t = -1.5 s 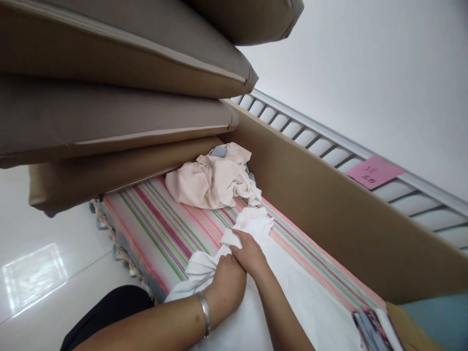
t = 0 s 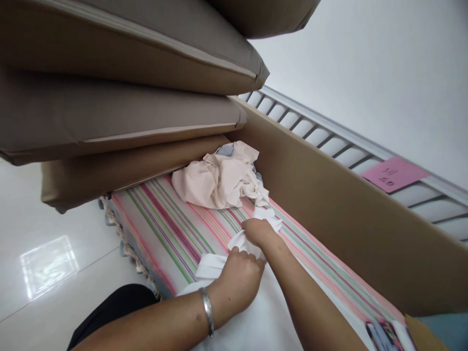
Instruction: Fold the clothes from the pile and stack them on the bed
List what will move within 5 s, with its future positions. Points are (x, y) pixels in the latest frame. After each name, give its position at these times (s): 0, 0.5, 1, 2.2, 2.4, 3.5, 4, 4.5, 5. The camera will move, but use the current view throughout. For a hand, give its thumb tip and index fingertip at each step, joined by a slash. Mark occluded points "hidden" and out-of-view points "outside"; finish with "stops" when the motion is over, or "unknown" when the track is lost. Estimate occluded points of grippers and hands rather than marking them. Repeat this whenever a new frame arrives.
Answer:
white T-shirt: (274, 312) (259, 291) (262, 314) outside (276, 347) (281, 345) (272, 314) (268, 321) (270, 344)
left hand: (252, 269)/(256, 272) (211, 225)/(209, 230) (205, 243)/(202, 240) (201, 259)/(206, 254) (202, 254)/(196, 246) (229, 235)/(232, 234) (248, 217)/(242, 213) (254, 226)/(255, 220) (241, 280)/(246, 263)
right hand: (249, 230)/(243, 232) (237, 221)/(236, 214) (216, 259)/(222, 244) (188, 305)/(178, 304) (181, 313)/(168, 303) unknown

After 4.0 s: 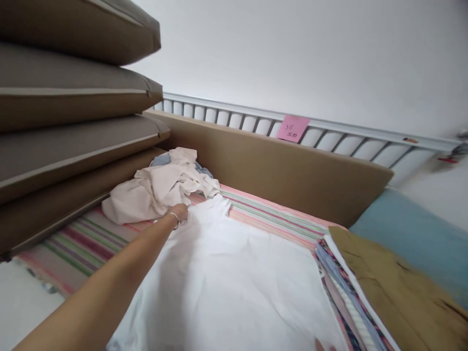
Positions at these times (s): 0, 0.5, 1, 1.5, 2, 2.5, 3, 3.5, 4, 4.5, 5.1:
white T-shirt: (230, 288) (225, 296) (224, 315) (218, 301) (222, 305) (230, 321) (235, 334) (223, 337) outside (234, 324) (248, 291)
left hand: (191, 213)/(185, 211) (196, 218)/(199, 212) (190, 272)/(195, 255) (171, 271)/(176, 252) (171, 272)/(176, 252) (174, 271)/(176, 252) outside outside outside (146, 320)/(148, 329) (195, 247)/(198, 251)

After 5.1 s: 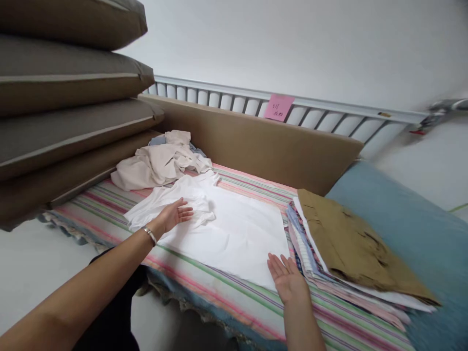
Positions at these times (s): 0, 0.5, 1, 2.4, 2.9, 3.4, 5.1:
white T-shirt: (223, 229) (224, 229) (224, 231) (219, 229) (221, 234) (217, 242) (219, 240)
left hand: (183, 200)/(187, 203) (137, 225)/(137, 217) (140, 224)/(140, 224) (134, 222)/(128, 225) (131, 232)/(128, 220) (156, 235)/(159, 221) (181, 229)/(184, 221)

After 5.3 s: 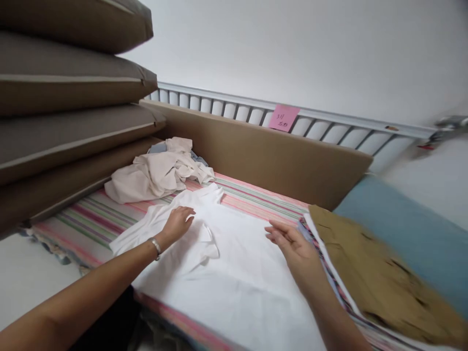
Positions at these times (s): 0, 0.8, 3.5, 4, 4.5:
right hand: (280, 237)/(273, 229) (273, 225)/(269, 222) (275, 256)/(286, 251) stops

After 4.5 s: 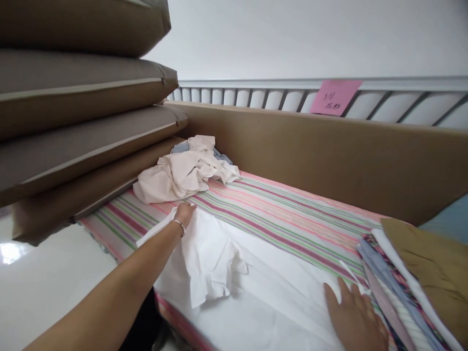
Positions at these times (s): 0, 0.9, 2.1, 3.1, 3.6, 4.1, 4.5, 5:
white T-shirt: (252, 288) (252, 292) (253, 305) (187, 256) (187, 258) (168, 255) (194, 262) (196, 263)
left hand: (197, 204)/(196, 207) (227, 254)/(224, 233) (238, 289)/(239, 262) unknown

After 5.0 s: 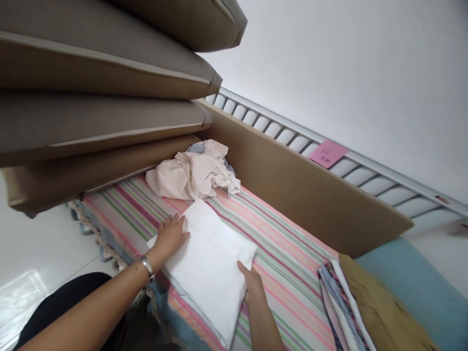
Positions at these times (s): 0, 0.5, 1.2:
white T-shirt: (208, 265) (248, 299) (242, 294)
left hand: (186, 231)/(184, 217) (239, 287)/(240, 264) (229, 298)/(234, 268)
right hand: (237, 261)/(240, 260) (295, 308)/(299, 308) (268, 290)/(275, 281)

